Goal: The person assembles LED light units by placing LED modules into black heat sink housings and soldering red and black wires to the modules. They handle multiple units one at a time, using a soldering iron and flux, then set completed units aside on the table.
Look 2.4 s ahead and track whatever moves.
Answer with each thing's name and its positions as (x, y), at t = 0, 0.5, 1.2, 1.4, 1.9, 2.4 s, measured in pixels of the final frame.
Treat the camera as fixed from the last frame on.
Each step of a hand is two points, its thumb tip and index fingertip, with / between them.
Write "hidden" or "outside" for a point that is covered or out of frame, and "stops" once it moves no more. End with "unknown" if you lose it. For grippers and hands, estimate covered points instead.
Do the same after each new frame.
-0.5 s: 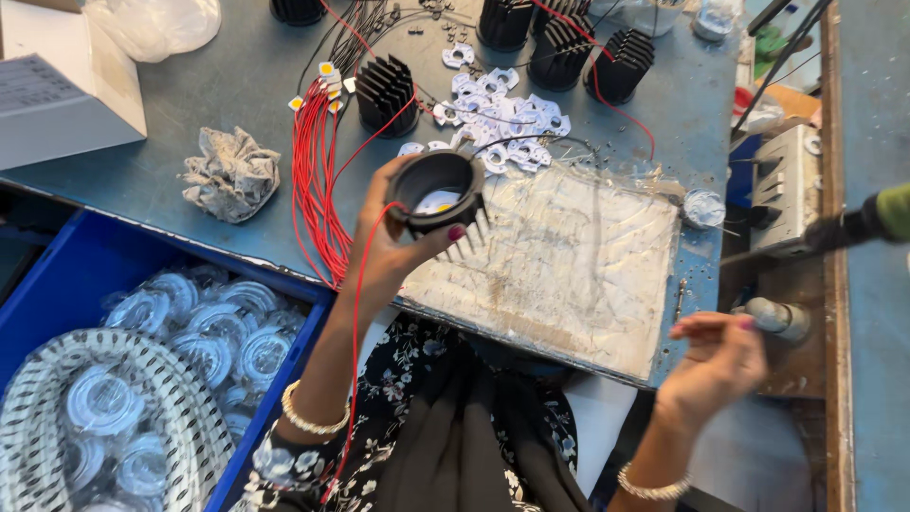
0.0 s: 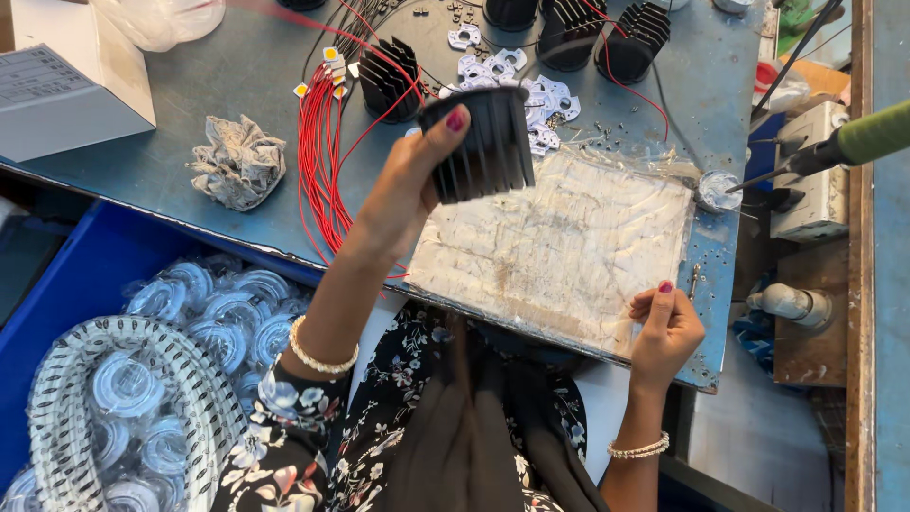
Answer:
black heat sink housing with LED module: (478, 142) (470, 113) (436, 208) (432, 202) (449, 207) (445, 196)
red LED lead wire: (334, 31) (364, 15) (290, 235) (314, 221) (343, 185) (314, 180)
left hand: (451, 121)/(490, 129) (443, 87)/(483, 88) (470, 225)/(410, 174) (465, 222)/(403, 175) (419, 260)/(399, 221) (204, 175)/(186, 175)
right hand: (666, 285)/(638, 302) (660, 287)/(635, 304) (648, 297)/(629, 305) (642, 296)/(627, 307) (636, 252)/(626, 265) (678, 284)/(652, 303)

